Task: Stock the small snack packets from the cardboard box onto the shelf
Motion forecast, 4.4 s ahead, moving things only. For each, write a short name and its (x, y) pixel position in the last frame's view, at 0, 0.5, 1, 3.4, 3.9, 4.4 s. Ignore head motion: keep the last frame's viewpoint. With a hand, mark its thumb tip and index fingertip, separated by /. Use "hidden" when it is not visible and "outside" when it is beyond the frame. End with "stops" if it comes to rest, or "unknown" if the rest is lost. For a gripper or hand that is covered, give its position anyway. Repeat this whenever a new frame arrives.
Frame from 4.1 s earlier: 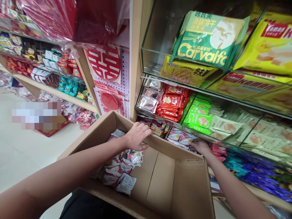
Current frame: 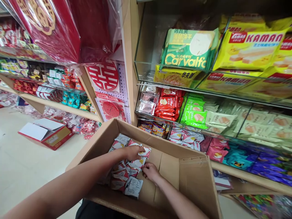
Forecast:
white and pink snack packet: (138, 162) (149, 154) (154, 154) hidden hidden hidden
left hand: (140, 160)/(146, 154) (153, 150)/(149, 150) (154, 145)/(150, 149) (143, 144)/(147, 130) stops
right hand: (143, 168)/(144, 171) (155, 154)/(155, 155) (159, 155)/(157, 156) unknown

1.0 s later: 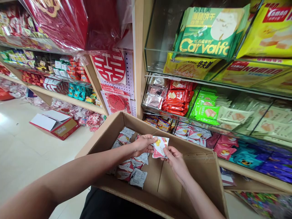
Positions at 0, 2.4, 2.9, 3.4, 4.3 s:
white and pink snack packet: hidden (147, 147) (147, 147) (147, 147) (168, 146)
left hand: (160, 138)/(156, 142) (148, 137)/(153, 123) (149, 138)/(153, 122) (148, 137)/(153, 122) (159, 137)/(161, 128)

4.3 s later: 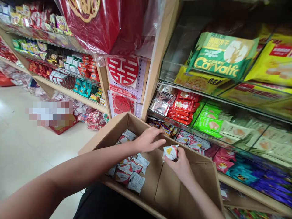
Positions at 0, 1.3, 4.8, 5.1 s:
white and pink snack packet: (171, 152) (203, 149) hidden hidden
left hand: (164, 142)/(166, 133) (157, 139)/(161, 131) (153, 141)/(161, 133) (152, 143)/(161, 132)
right hand: (164, 156)/(171, 150) (204, 147)/(205, 145) unknown

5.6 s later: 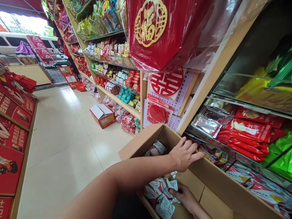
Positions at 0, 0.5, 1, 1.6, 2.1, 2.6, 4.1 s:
white and pink snack packet: (172, 187) (217, 194) (211, 200) (213, 196) (211, 191) (214, 192) (213, 198)
left hand: (190, 162)/(204, 154) (221, 182)/(216, 163) (213, 181)/(207, 183) (216, 183)/(205, 182) (210, 168)/(200, 171) (215, 171)/(203, 176) (216, 196)/(217, 177)
right hand: (170, 188)/(167, 186) (220, 187)/(215, 185) (223, 187)/(215, 187) (228, 190)/(220, 188) (229, 188)/(218, 186) (235, 191)/(220, 187) (216, 196)/(213, 191)

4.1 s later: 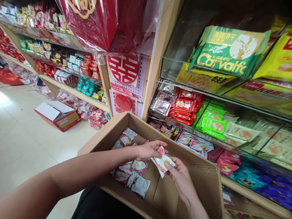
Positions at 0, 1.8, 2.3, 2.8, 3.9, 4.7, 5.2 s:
white and pink snack packet: (141, 186) (141, 186) (141, 186) (141, 186) (141, 186) (143, 182) (163, 153)
left hand: (165, 160)/(167, 147) (153, 140)/(160, 129) (154, 140)/(160, 128) (152, 140)/(160, 128) (152, 141)/(160, 128) (153, 140)/(161, 129) (167, 141)/(161, 148)

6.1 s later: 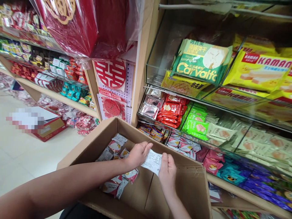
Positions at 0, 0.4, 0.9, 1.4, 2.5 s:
white and pink snack packet: (152, 161) (155, 166) (155, 167) (158, 166) (159, 161)
left hand: (152, 144)/(146, 152) (158, 156)/(152, 158) (155, 159)/(152, 150) (155, 149)/(152, 153) (158, 156)/(153, 159)
right hand: (164, 154)/(162, 163) (159, 166)/(157, 165) (162, 160)/(159, 157) (163, 161)/(162, 157) (160, 163)/(161, 159)

